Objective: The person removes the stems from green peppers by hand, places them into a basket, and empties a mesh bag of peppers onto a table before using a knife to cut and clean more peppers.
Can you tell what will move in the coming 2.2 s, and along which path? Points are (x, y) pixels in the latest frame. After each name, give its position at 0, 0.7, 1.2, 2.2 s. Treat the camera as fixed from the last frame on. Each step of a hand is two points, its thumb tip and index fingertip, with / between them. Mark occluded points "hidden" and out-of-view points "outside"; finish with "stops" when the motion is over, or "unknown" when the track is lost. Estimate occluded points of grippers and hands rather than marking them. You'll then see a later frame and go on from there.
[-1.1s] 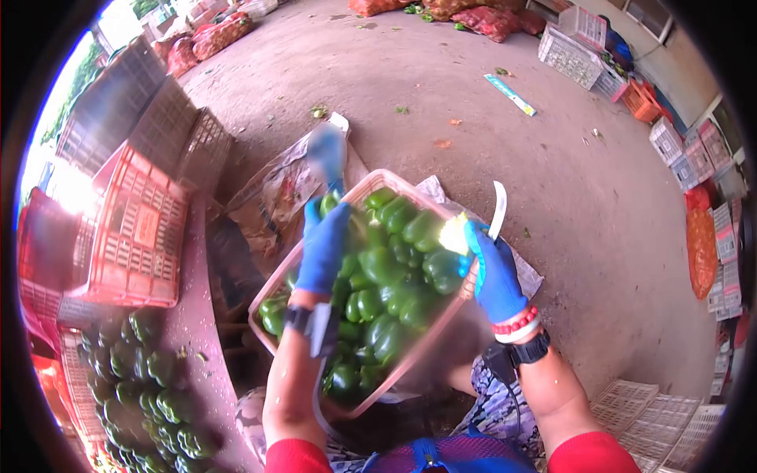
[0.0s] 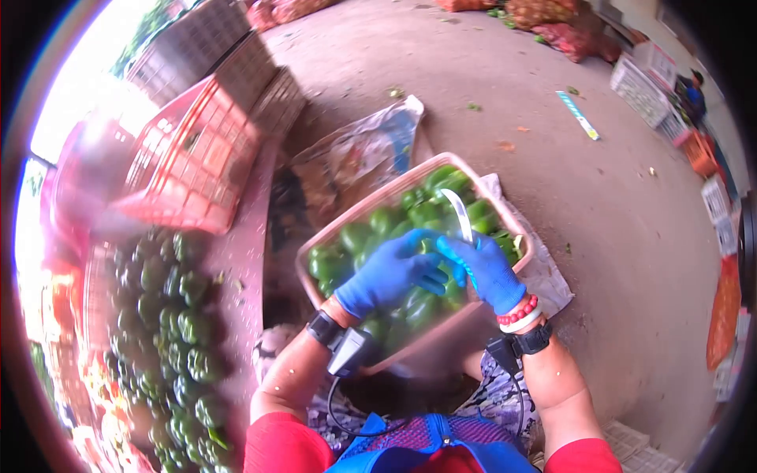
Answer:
small curved knife: (462, 220) (376, 237) (292, 261) (370, 267)
pepper stem with pale core: (428, 246) (356, 252) (284, 298) hidden
left hand: (435, 259)/(442, 239) (343, 247)/(356, 233) (269, 292)/(298, 274) (246, 468)/(230, 466)
right hand: (445, 241)/(442, 248) (363, 258)/(370, 245) (285, 286)/(290, 287) (346, 241)/(349, 250)

